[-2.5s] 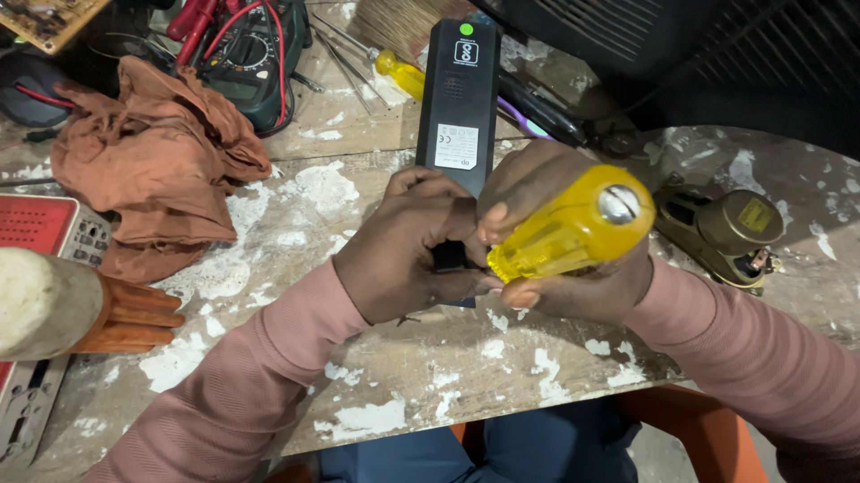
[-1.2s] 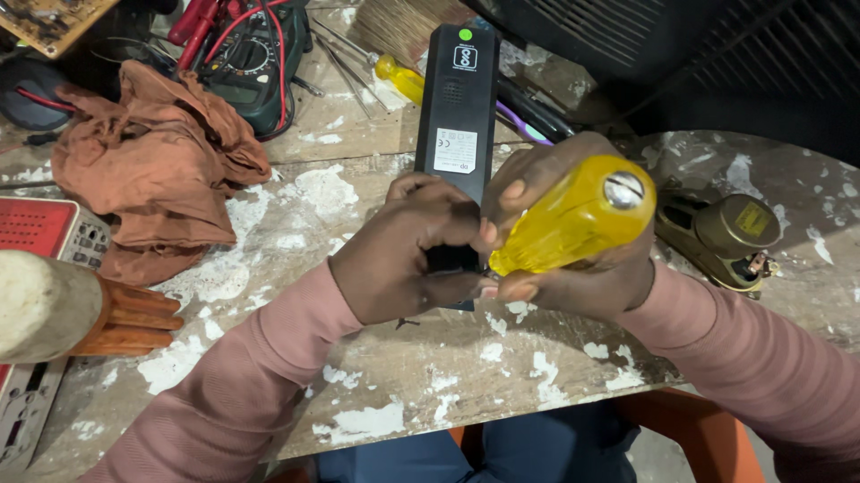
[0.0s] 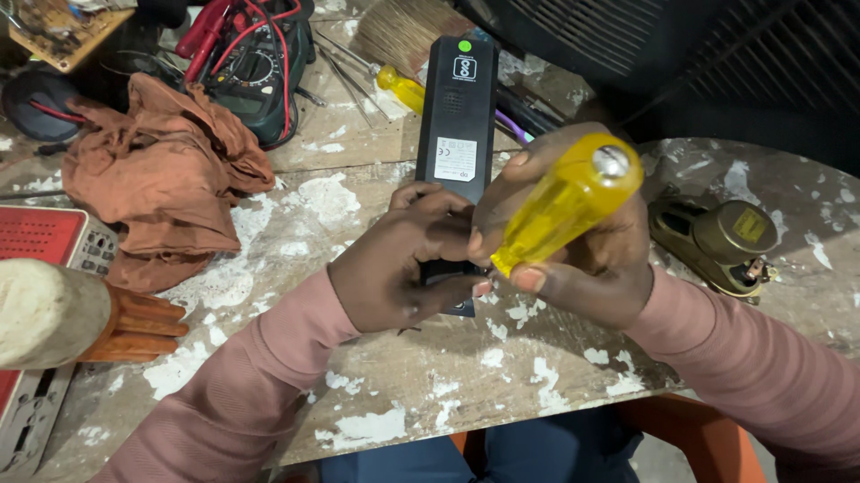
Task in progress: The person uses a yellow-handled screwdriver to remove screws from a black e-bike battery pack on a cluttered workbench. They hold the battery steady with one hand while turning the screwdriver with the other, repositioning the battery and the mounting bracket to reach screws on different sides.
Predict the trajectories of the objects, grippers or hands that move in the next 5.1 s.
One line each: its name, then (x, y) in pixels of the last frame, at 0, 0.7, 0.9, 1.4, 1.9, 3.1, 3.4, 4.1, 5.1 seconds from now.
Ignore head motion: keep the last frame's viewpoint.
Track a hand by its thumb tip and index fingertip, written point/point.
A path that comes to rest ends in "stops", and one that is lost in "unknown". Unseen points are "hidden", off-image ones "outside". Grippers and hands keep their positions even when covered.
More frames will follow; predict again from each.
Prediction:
black and white battery pack: (454, 172) (454, 171) (456, 171) (456, 170) (453, 174) (446, 174) (429, 170) (441, 140) (449, 131)
large yellow-handled screwdriver: (540, 225) (534, 237) (529, 219) (542, 224) (622, 131) (524, 157) (511, 162) hidden (507, 159)
left hand: (478, 301)/(494, 262) (481, 300)/(480, 271) (484, 305)/(500, 260) (486, 303)/(489, 244) (389, 272)/(475, 225) (487, 201)/(418, 86) (453, 180)/(404, 100) (432, 162)/(364, 52) (455, 149)/(389, 35)
right hand: (512, 268)/(524, 172) (503, 296)/(514, 201) (516, 267)/(519, 179) (515, 267)/(502, 209) (646, 157)/(578, 124) (508, 172)/(541, 136) (497, 190)/(530, 151) (485, 164)/(455, 132) (479, 186)/(466, 95)

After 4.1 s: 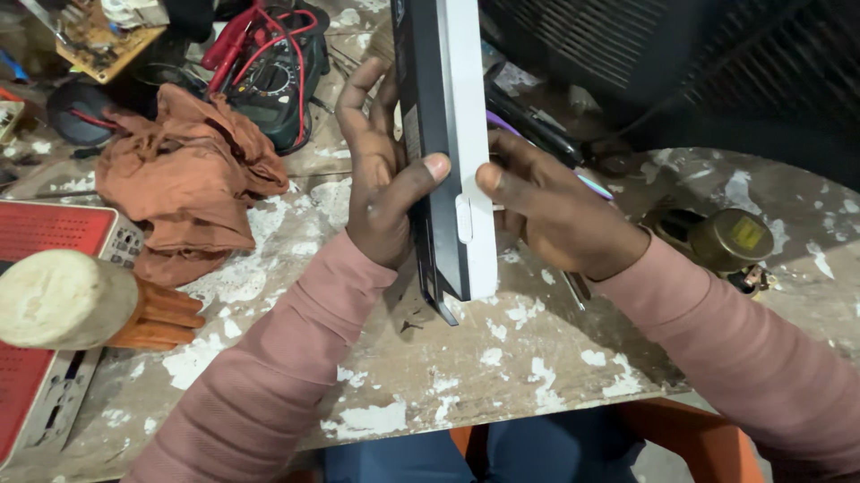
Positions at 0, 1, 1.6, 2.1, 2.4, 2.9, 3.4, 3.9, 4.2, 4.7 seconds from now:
black and white battery pack: (446, 148) (454, 139) (465, 121) (477, 150) (500, 144) (398, 129) (393, 130) (379, 173) (379, 184) (384, 203)
left hand: (437, 168)/(375, 64) (459, 156)/(398, 48) (479, 185)/(390, 32) (433, 139)/(429, 66) (415, 158)/(454, 88) (383, 117)/(391, 80) (371, 91)/(310, 53) (326, 96)/(286, 90) (337, 109)/(302, 100) (356, 135)/(322, 134)
right hand: (487, 170)/(461, 140) (482, 192)/(472, 105) (485, 204)/(478, 104) (554, 151)/(460, 170) (582, 146)/(463, 172) (520, 151)/(463, 142) (487, 243)/(460, 135) (479, 266)/(446, 174) (481, 285)/(451, 178) (480, 295)/(458, 208)

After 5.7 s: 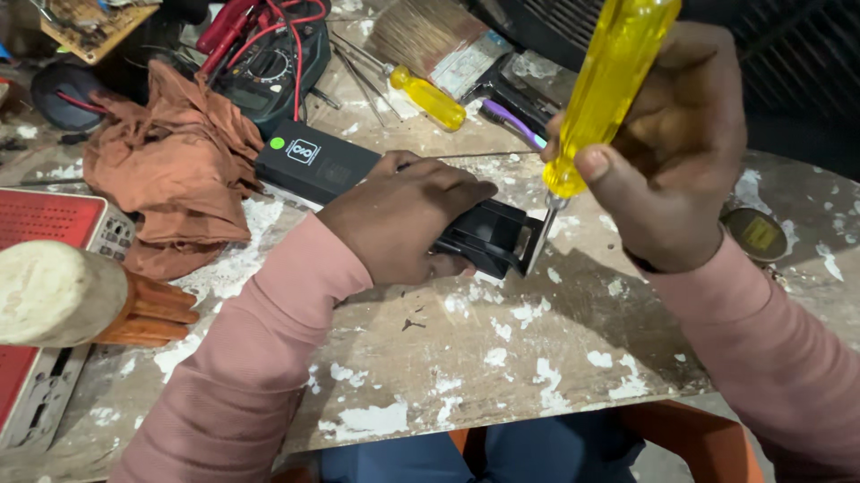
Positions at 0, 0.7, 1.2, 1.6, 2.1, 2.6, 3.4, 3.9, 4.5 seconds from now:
large yellow-handled screwdriver: (586, 121) (576, 219) (602, 206) (578, 194) (601, 198) (605, 208) (599, 202) (591, 195) (592, 196)
left hand: (461, 274)/(489, 190) (493, 278)/(529, 208) (528, 265)/(537, 255) (534, 270)/(508, 236) (525, 262)/(528, 239) (531, 275)/(521, 239) (521, 273)/(533, 243) (523, 272)/(514, 243) (514, 267)/(510, 227)
right hand: (576, 141)/(635, 55) (562, 243)/(639, 151) (553, 242)/(626, 133) (593, 229)/(552, 151) (641, 247)/(559, 161) (590, 255)/(542, 187) (573, 255)/(530, 189) (530, 244)/(511, 204) (526, 246)/(526, 199)

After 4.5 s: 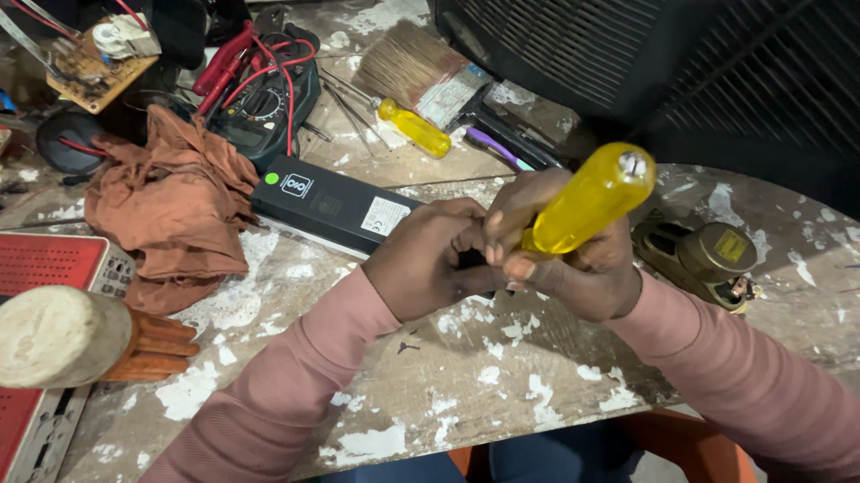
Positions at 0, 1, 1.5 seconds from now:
left hand: (505, 285)/(498, 246) (505, 295)/(518, 263) (508, 295)/(519, 265)
right hand: (512, 267)/(510, 222) (535, 273)/(515, 211) (539, 266)/(566, 204)

